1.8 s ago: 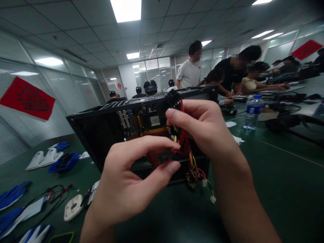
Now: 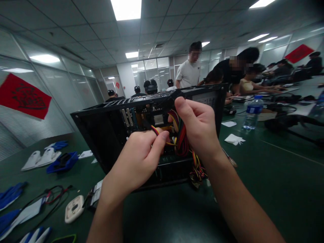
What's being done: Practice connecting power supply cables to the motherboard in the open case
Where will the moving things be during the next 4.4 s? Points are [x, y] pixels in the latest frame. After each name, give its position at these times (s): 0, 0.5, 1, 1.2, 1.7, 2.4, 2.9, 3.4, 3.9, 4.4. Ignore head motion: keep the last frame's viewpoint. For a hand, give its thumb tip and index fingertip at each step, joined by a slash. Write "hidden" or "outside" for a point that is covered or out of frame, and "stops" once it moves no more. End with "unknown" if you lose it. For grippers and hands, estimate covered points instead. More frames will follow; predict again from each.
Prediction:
multicolored power cable bundle with black connector: [179, 135] [166, 139] [154, 142] [159, 137] [161, 136] [160, 134] [161, 135] [158, 141] [162, 150] [162, 149]
left hand: [168, 135]/[164, 154] [163, 136]/[164, 151] [151, 134]/[151, 140] [155, 129]/[157, 136] [157, 128]/[158, 137] [155, 130]/[155, 137] [154, 131]/[156, 135] [154, 134]/[154, 139] [158, 146]/[159, 152] [158, 147]/[159, 153]
right hand: [176, 99]/[175, 124] [156, 117]/[165, 132] [152, 129]/[152, 134] [158, 121]/[157, 126] [157, 119]/[159, 124] [156, 119]/[160, 128] [157, 120]/[161, 129] [154, 126]/[158, 134] [161, 144]/[160, 146] unknown

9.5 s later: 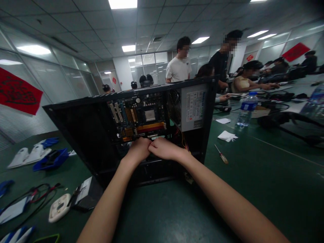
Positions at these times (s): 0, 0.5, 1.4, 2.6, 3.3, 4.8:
multicolored power cable bundle with black connector: hidden hidden hidden [132, 146] [159, 158] [142, 153]
left hand: [151, 147]/[153, 151] [147, 139]/[145, 144] [131, 134]/[136, 134] [131, 130]/[135, 128] [133, 129]/[137, 128] [137, 156]/[141, 153]
right hand: [150, 147]/[153, 154] [165, 137]/[167, 139] [165, 133]/[165, 129] [163, 130]/[162, 124] [169, 156]/[169, 158] [128, 137]/[136, 144]

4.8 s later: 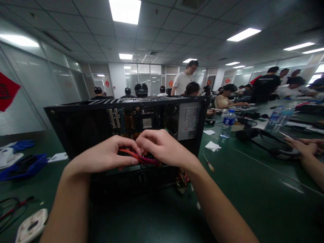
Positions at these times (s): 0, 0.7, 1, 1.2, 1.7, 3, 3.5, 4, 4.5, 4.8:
multicolored power cable bundle with black connector: [144, 159] [167, 144] [161, 144] [161, 144] [160, 143] [157, 145] [156, 146] [156, 145] [157, 146] [158, 148]
left hand: [140, 162]/[142, 159] [151, 138]/[152, 123] [148, 131]/[150, 123] [150, 131]/[152, 123] [151, 127]/[152, 118] [152, 124]/[153, 133] [152, 125]/[153, 132] [153, 125]/[153, 132] [154, 126]/[154, 136] [155, 127]/[155, 137]
right hand: [136, 143]/[139, 150] [160, 117]/[162, 128] [153, 117]/[155, 123] [154, 118]/[156, 125] [154, 120]/[152, 119] [157, 120]/[156, 112] [159, 121]/[157, 113] [159, 121]/[157, 113] [160, 122]/[159, 111] [161, 124]/[160, 111]

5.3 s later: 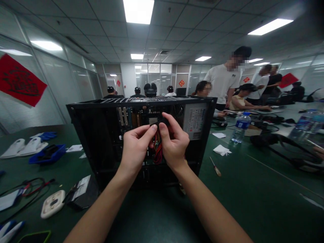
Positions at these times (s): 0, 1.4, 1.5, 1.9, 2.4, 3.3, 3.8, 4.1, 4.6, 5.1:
multicolored power cable bundle with black connector: [158, 144] [156, 142] [154, 144] [151, 153] [151, 153] [152, 152] stops
left hand: [159, 127]/[158, 135] [152, 131]/[153, 136] [152, 137]/[150, 144] [150, 148]/[147, 155] [150, 146]/[148, 153] [150, 144]/[149, 147] [150, 148]/[149, 154] [150, 148]/[149, 154] [151, 147]/[150, 153] [148, 142]/[147, 148]
right hand: [161, 126]/[161, 115] [157, 126]/[161, 135] [154, 128]/[158, 137] [154, 141]/[156, 147] [154, 140]/[156, 146] [154, 140]/[156, 146] [156, 144]/[154, 149] [155, 145]/[153, 148] [154, 144]/[152, 148] [156, 137]/[157, 148]

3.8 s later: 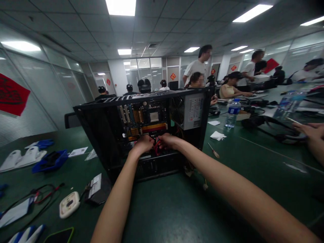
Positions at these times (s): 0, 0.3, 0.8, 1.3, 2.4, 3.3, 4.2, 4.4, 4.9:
right hand: [159, 137]/[158, 142] [157, 138]/[156, 141] [157, 138]/[155, 142] [158, 130]/[160, 141] [156, 134]/[157, 141] [155, 136]/[156, 143] stops

